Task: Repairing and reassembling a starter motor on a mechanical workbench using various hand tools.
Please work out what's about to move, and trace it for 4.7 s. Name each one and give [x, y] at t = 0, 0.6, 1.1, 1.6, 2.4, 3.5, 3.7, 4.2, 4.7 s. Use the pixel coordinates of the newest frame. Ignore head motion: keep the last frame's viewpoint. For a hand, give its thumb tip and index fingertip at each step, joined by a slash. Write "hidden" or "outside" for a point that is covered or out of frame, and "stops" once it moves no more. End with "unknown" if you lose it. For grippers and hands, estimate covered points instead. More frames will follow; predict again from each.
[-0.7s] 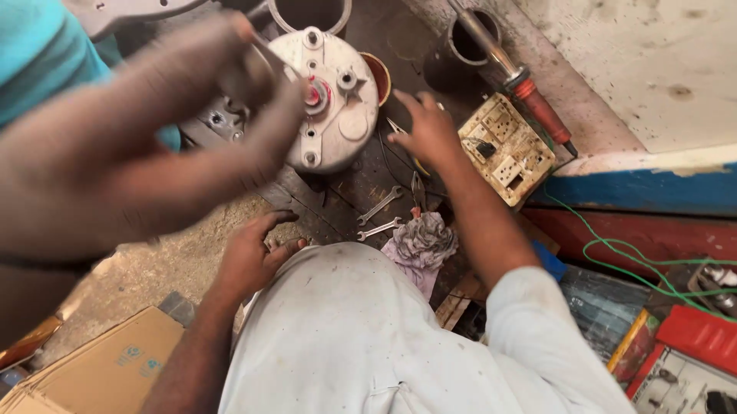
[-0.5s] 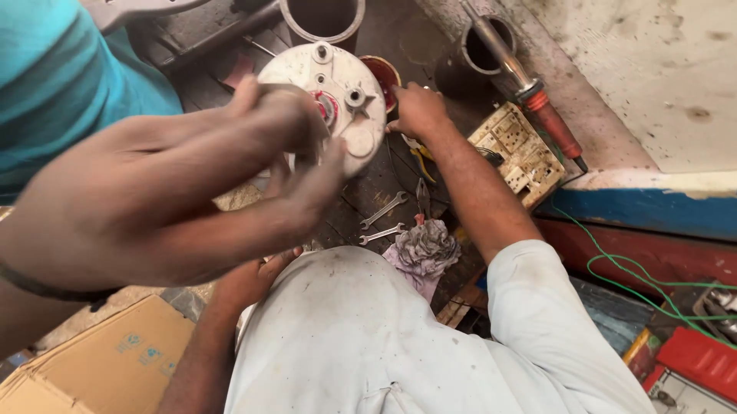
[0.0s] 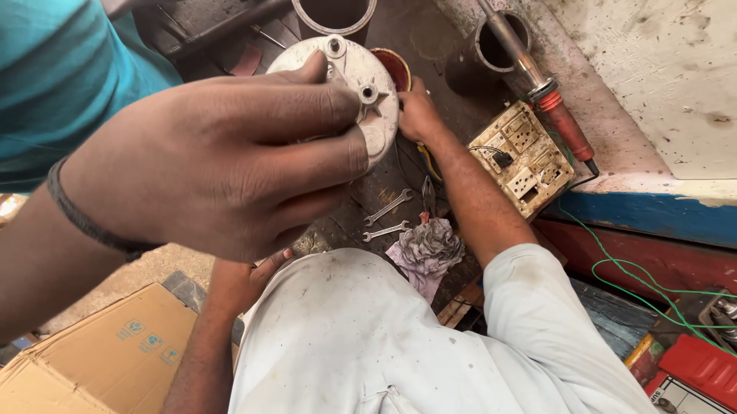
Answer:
left hand: [291, 253]/[280, 234] [288, 247]/[277, 222] [290, 255]/[279, 227] [292, 256]/[282, 229] [291, 257]/[282, 231] [291, 252]/[279, 226] [291, 252]/[277, 225] [290, 257]/[280, 230] [308, 261]/[302, 234]
right hand: [385, 110]/[388, 100] [432, 128]/[423, 90] [381, 218]/[359, 90] [409, 222]/[380, 121] [416, 196]/[381, 105] [399, 206]/[376, 109] [408, 219]/[383, 126] [473, 130]/[472, 106] [419, 265]/[434, 237]

